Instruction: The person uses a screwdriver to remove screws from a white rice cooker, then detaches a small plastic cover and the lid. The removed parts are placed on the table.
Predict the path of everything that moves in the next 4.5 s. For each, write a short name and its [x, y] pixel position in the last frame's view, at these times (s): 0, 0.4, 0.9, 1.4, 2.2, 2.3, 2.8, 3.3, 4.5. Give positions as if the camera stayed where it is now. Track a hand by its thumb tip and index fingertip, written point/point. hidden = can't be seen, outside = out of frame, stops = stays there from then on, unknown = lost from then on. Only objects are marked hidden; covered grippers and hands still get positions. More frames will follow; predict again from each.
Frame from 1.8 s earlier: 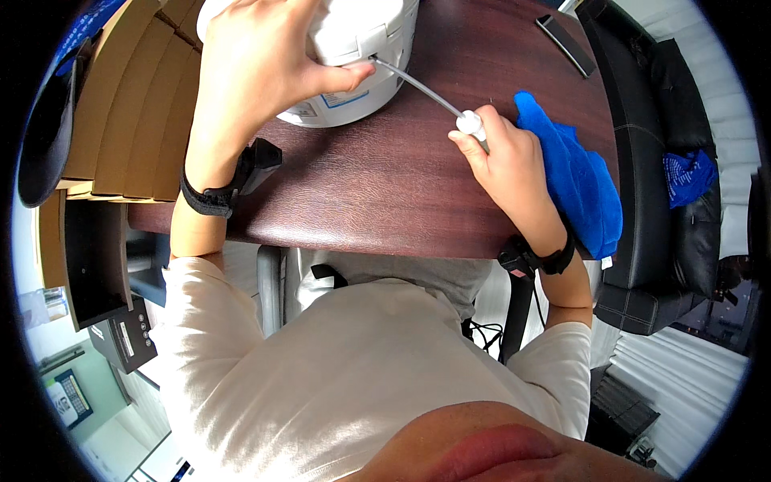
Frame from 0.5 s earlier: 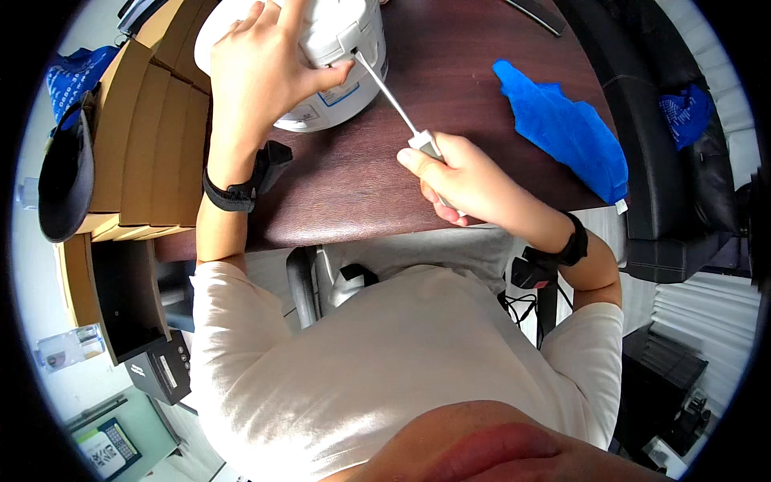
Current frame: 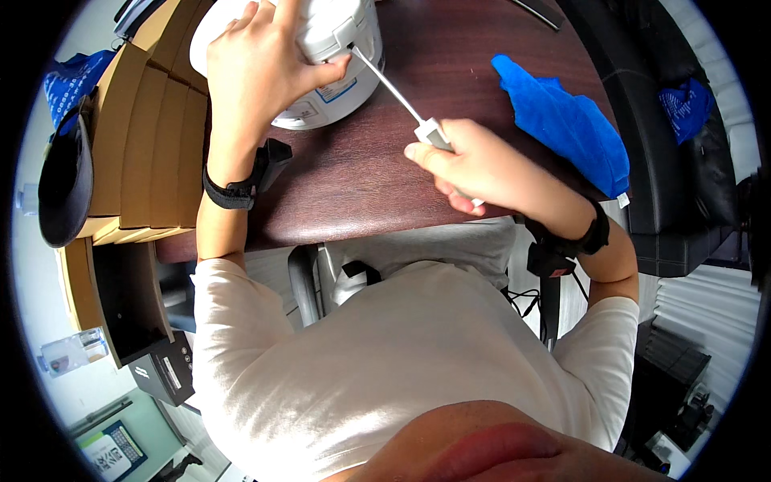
screwdriver with grey and white handle: [428, 130] [439, 115] [422, 126] [422, 114] [435, 101] [437, 100] [459, 103] [475, 100] [497, 85]
white rice cooker: [313, 55] [310, 54] [311, 55] [304, 54] [300, 51] [301, 52] [276, 36] [281, 37] [294, 36]
left hand: [348, 53]/outside [345, 50]/outside [346, 49]/outside [328, 52]/outside [334, 49]/outside [337, 49]/outside [366, 48]/outside [382, 54]/outside [395, 50]/outside
right hand: [410, 151]/[435, 170] [425, 116]/[436, 156] [402, 130]/[432, 165] [399, 121]/[427, 152] [408, 111]/[431, 134] [422, 102]/[424, 127] [466, 94]/[443, 93] [483, 90]/[459, 91] [504, 74]/[486, 67]

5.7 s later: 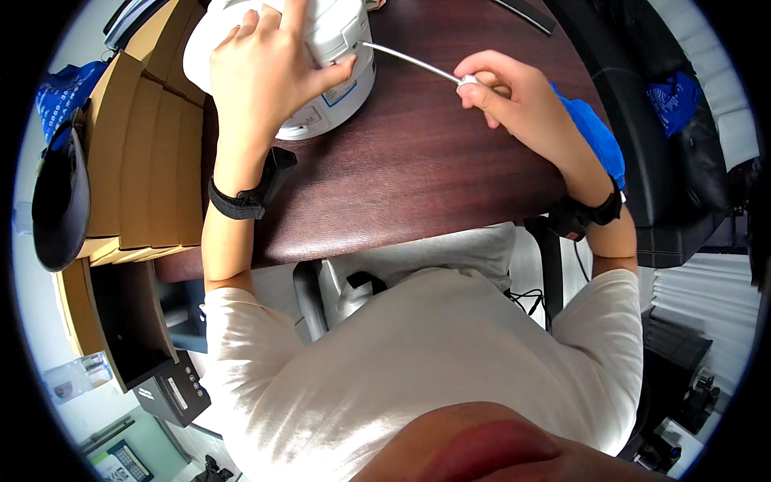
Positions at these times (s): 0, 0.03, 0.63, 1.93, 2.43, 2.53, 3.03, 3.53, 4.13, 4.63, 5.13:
screwdriver with grey and white handle: [466, 83] [465, 88] [437, 121] [461, 89] [444, 126] [436, 124] [431, 130] [430, 131] [428, 132] [428, 130] [419, 126]
right hand: [463, 90]/[457, 74] [462, 90]/[454, 81] [450, 103]/[423, 124] [448, 102]/[454, 77] [455, 106]/[426, 129] [449, 102]/[417, 126] [445, 108]/[413, 132] [441, 113]/[409, 132] [440, 114]/[410, 132] [444, 110]/[413, 130] [431, 98]/[380, 116]

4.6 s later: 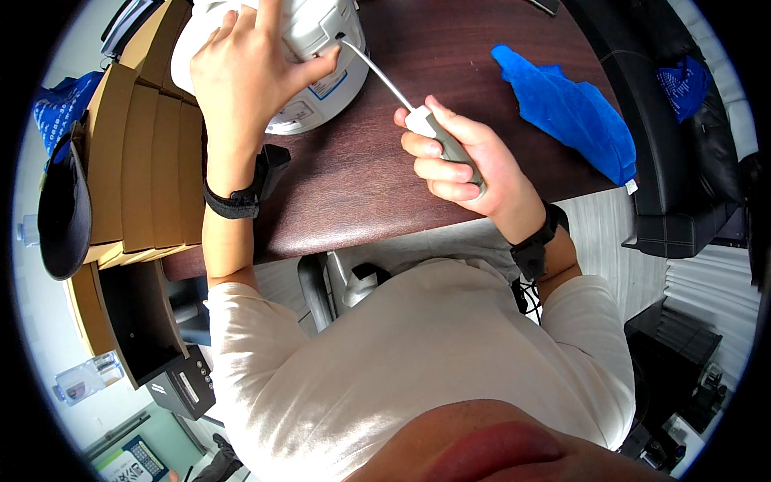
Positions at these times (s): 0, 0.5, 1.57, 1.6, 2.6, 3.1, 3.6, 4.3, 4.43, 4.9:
screwdriver with grey and white handle: [419, 119] [409, 116] [456, 67] [454, 75] [418, 85] [455, 82] [421, 129] stops
left hand: [338, 45]/outside [335, 43]/outside [333, 48]/outside [333, 49]/outside [334, 48]/outside [331, 44]/outside [331, 58]/outside stops
right hand: [437, 98]/[403, 120] [421, 86]/[368, 108] [446, 80]/[445, 55] [445, 84]/[444, 64] [421, 93]/[418, 90] [445, 92]/[444, 75] [434, 100]/[402, 128] [435, 96]/[404, 124] stops

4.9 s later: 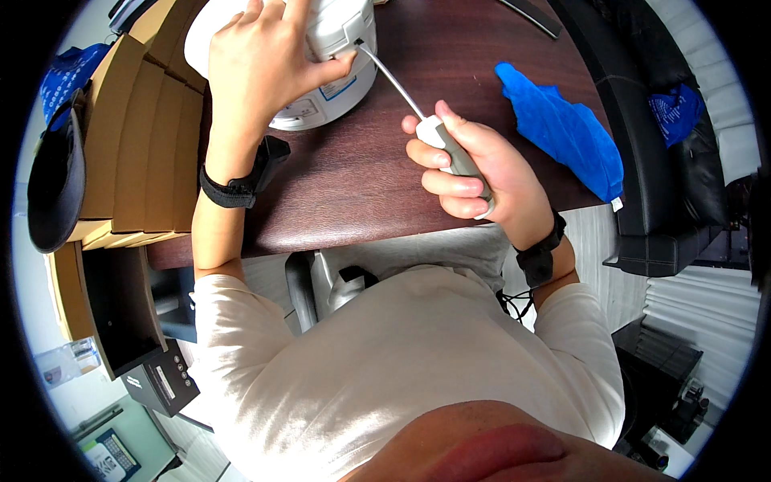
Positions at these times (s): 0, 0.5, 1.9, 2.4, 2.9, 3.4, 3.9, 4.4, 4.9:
screwdriver with grey and white handle: [429, 129] [433, 121] [429, 133] [425, 135] [428, 133] [411, 132] [465, 79] [461, 90] [430, 138]
left hand: [343, 59]/outside [341, 55]/outside [345, 58]/outside [348, 58]/outside [346, 58]/outside [342, 57]/outside [351, 45]/outside [341, 56]/outside [336, 56]/outside
right hand: [444, 101]/[408, 128] [428, 112]/[410, 122] [442, 107]/[410, 134] [440, 109]/[406, 138] [443, 106]/[408, 133] [426, 101]/[384, 129] [451, 92]/[454, 62] [446, 100]/[452, 78] [444, 111]/[412, 135]

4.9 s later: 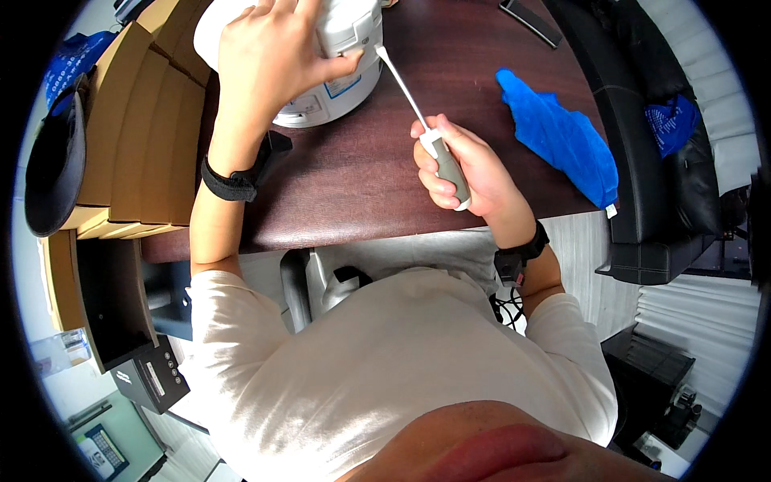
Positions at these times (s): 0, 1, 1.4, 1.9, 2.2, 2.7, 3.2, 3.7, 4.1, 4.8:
screwdriver with grey and white handle: [431, 140] [425, 136] [422, 137] [420, 137] [424, 135] [473, 99] [415, 101] [415, 145] [416, 143] [436, 113]
right hand: [445, 114]/[414, 136] [437, 114]/[411, 130] [435, 115]/[409, 132] [435, 115]/[410, 131] [434, 111]/[403, 135] [451, 103]/[454, 92] [421, 79]/[397, 100] [421, 116]/[397, 145] [425, 114]/[399, 141] [417, 118]/[433, 107]

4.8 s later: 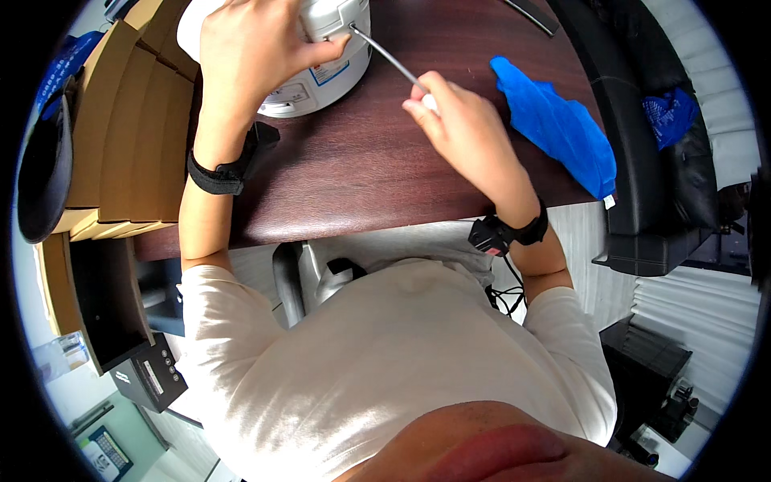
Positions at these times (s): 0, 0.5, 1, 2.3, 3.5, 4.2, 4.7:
screwdriver with grey and white handle: [429, 101] [441, 86] [387, 37] [389, 41] [433, 23] [435, 40] [442, 35]
small white plastic hinge cover: [335, 22] [335, 22] [335, 22] [346, 21] [417, 12] [419, 47] [425, 31]
left hand: [339, 44]/outside [339, 45]/outside [351, 47]/outside [356, 39]/outside outside [272, 12]/outside [282, 23]/outside
right hand: [409, 107]/[425, 96] [414, 82]/[411, 86] [352, 33]/[363, 37] [336, 67]/[386, 14] [379, 37]/[434, 3] [406, 64]/[444, 37] [421, 41]/[441, 33]

